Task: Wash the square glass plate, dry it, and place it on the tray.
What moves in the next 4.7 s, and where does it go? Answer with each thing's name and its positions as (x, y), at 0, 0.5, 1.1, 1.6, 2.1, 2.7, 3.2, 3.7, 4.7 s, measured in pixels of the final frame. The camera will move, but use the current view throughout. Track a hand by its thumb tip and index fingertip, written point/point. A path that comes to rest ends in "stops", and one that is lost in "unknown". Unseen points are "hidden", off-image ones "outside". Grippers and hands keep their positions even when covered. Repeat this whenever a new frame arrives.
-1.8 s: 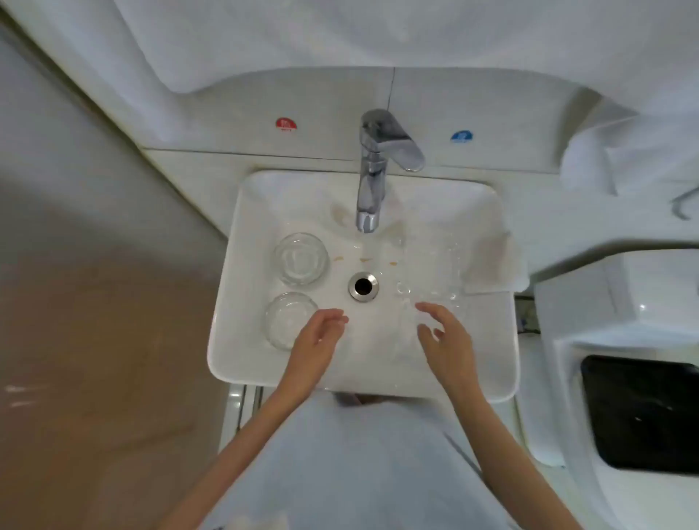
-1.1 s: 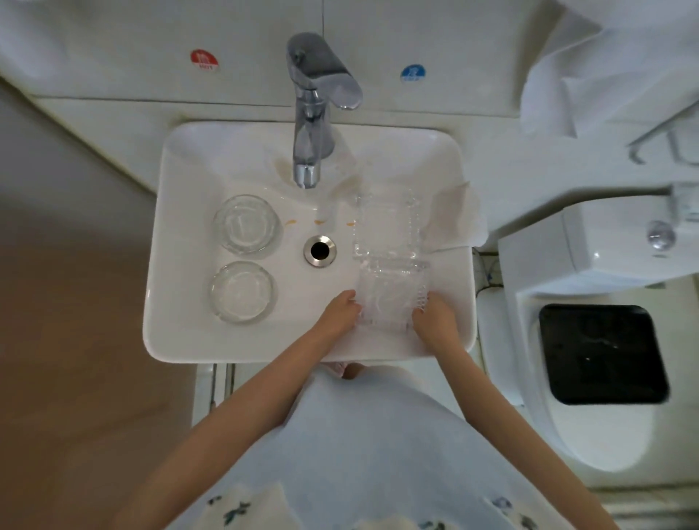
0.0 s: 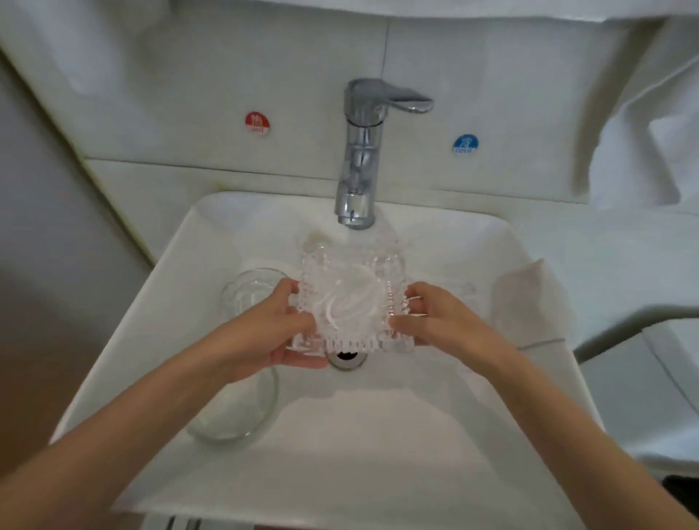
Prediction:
square glass plate: (353, 297) (347, 312) (347, 302) (345, 299) (347, 301) (347, 304) (348, 307) (347, 300) (350, 320)
chrome faucet lever: (391, 98) (391, 98) (387, 98) (381, 93) (381, 90) (380, 88) (381, 88) stops
left hand: (321, 328)/(326, 295) (310, 314)/(323, 305) (309, 304)/(322, 291) (306, 303)/(320, 292) (309, 305)/(323, 293) (310, 309)/(325, 294) (311, 310)/(327, 296) (312, 309)/(324, 295) (307, 303)/(323, 295)
right hand: (387, 319)/(390, 303) (386, 300)/(386, 314) (421, 95)/(400, 137) (421, 73)/(400, 118) (420, 71)/(401, 114) (420, 68)/(403, 112) (416, 66)/(396, 111) (365, 253)/(362, 253) (328, 258)/(369, 275)

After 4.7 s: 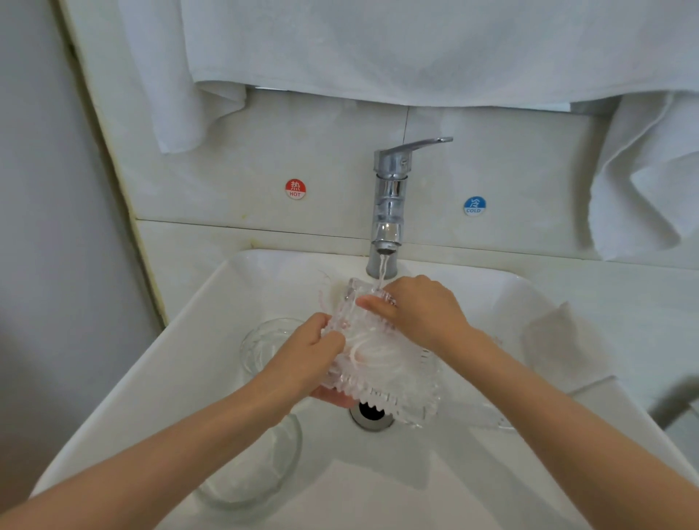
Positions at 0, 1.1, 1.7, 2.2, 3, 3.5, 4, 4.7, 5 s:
square glass plate: (384, 355) (367, 347) (365, 329) (366, 331) (394, 329) (393, 333) (378, 357) (369, 356) (361, 334)
left hand: (339, 337)/(356, 328) (324, 331)/(339, 329) (317, 326)/(333, 320) (319, 325)/(333, 318) (362, 329)/(373, 314) (354, 330)/(380, 313) (347, 328)/(362, 323) (326, 318)/(345, 319) (321, 299)/(338, 290)
right hand: (358, 297)/(398, 314) (375, 311)/(393, 330) (393, 387)/(404, 391) (424, 328)/(412, 333) (433, 303)/(421, 302) (430, 306)/(419, 299) (377, 327)/(410, 334) (340, 296)/(351, 299) (392, 301)/(387, 288)

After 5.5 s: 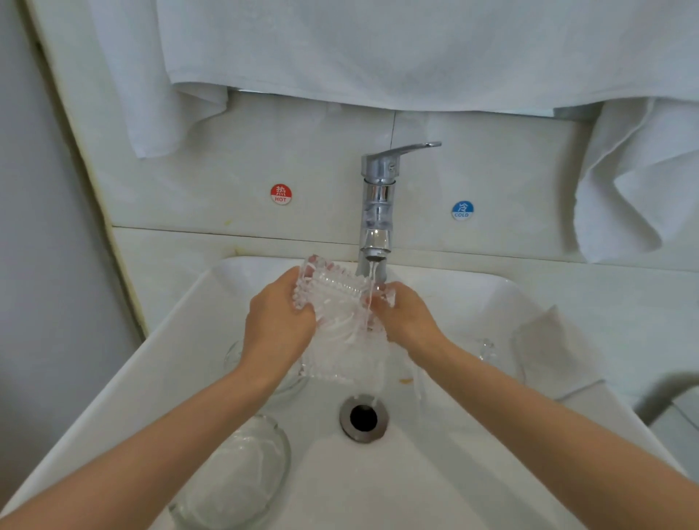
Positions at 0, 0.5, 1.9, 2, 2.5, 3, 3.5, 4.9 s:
square glass plate: (343, 325) (346, 314) (389, 313) (390, 313) (371, 327) (369, 327) (388, 347) (377, 359)
left hand: (300, 301)/(325, 276) (305, 302)/(328, 265) (377, 348)/(369, 346) (346, 327)/(333, 319) (333, 290)/(325, 282) (335, 296)/(343, 292) (351, 363)/(371, 329) (393, 411)/(416, 339)
right hand: (368, 286)/(372, 285) (368, 317)/(362, 338) (387, 361)/(394, 328) (389, 363)/(392, 326) (389, 375)/(375, 336) (387, 376)/(373, 342) (419, 309)/(407, 307) (418, 330)/(406, 315)

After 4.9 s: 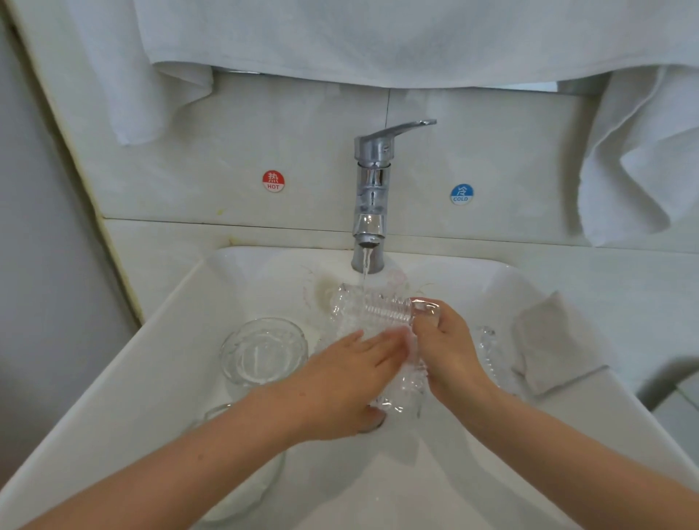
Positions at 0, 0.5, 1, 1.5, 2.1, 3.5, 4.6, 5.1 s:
square glass plate: (375, 349) (376, 343) (377, 339) (374, 338) (371, 333) (384, 333) (381, 345) (382, 348)
left hand: (390, 401)/(414, 327) (344, 392)/(391, 367) (355, 378)/(400, 355) (315, 392)/(370, 333) (316, 379)/(349, 350) (371, 403)/(402, 387) (365, 408)/(383, 344) (342, 404)/(361, 383)
right hand: (416, 318)/(403, 303) (418, 319)/(409, 296) (408, 317)/(403, 291) (394, 335)/(389, 296) (405, 339)/(386, 297) (421, 338)/(407, 292) (416, 341)/(399, 304) (415, 342)/(402, 304)

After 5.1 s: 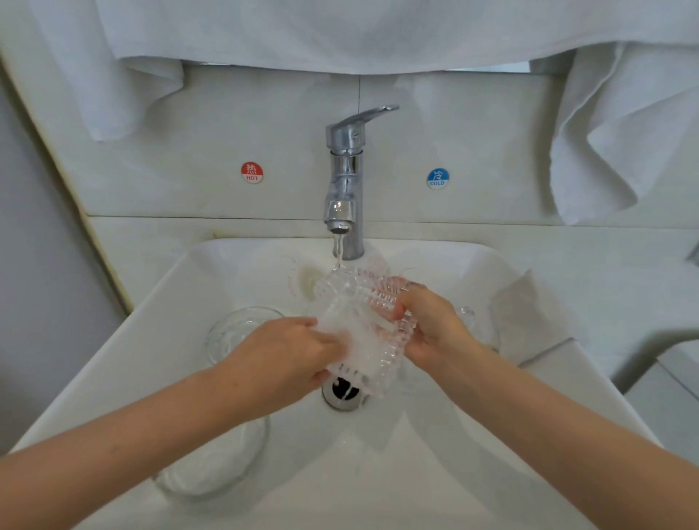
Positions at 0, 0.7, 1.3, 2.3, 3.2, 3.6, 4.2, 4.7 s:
square glass plate: (360, 330) (363, 320) (366, 320) (352, 316) (337, 328) (331, 333) (305, 341) (330, 328)
left hand: (322, 384)/(340, 364) (286, 382)/(320, 369) (288, 379)/(329, 350) (363, 326)/(361, 308) (357, 320)/(352, 320) (352, 321)/(350, 311) (326, 306)/(321, 316) (339, 322)/(337, 291)
right hand: (392, 324)/(380, 288) (399, 319)/(389, 278) (403, 324)/(395, 279) (388, 265)/(369, 261) (330, 257)/(317, 282) (328, 254)/(337, 279) (272, 295)/(278, 309) (359, 254)/(331, 281)

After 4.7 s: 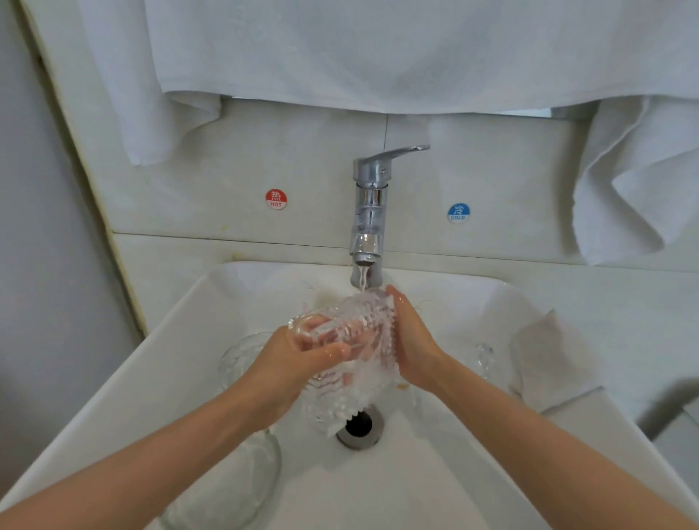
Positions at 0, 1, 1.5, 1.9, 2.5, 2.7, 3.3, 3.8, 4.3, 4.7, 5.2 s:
square glass plate: (347, 361) (341, 347) (338, 353) (337, 343) (347, 357) (343, 352) (333, 343) (334, 332) (337, 324) (339, 338) (335, 339)
left hand: (360, 356)/(357, 323) (351, 322)/(332, 328) (358, 332)/(340, 325) (339, 315)/(335, 314) (345, 306)/(347, 328) (358, 307)/(325, 334) (335, 302)/(307, 329) (317, 292)/(293, 320) (284, 269)/(299, 291) (305, 267)/(315, 310) (283, 278)/(302, 311)
right hand: (378, 285)/(348, 310) (366, 286)/(369, 322) (356, 293)/(357, 325) (376, 291)/(365, 306) (364, 280)/(374, 319) (344, 274)/(341, 312) (350, 282)/(352, 315) (366, 287)/(360, 308) (379, 293)/(366, 307) (360, 270)/(355, 308) (339, 270)/(343, 309)

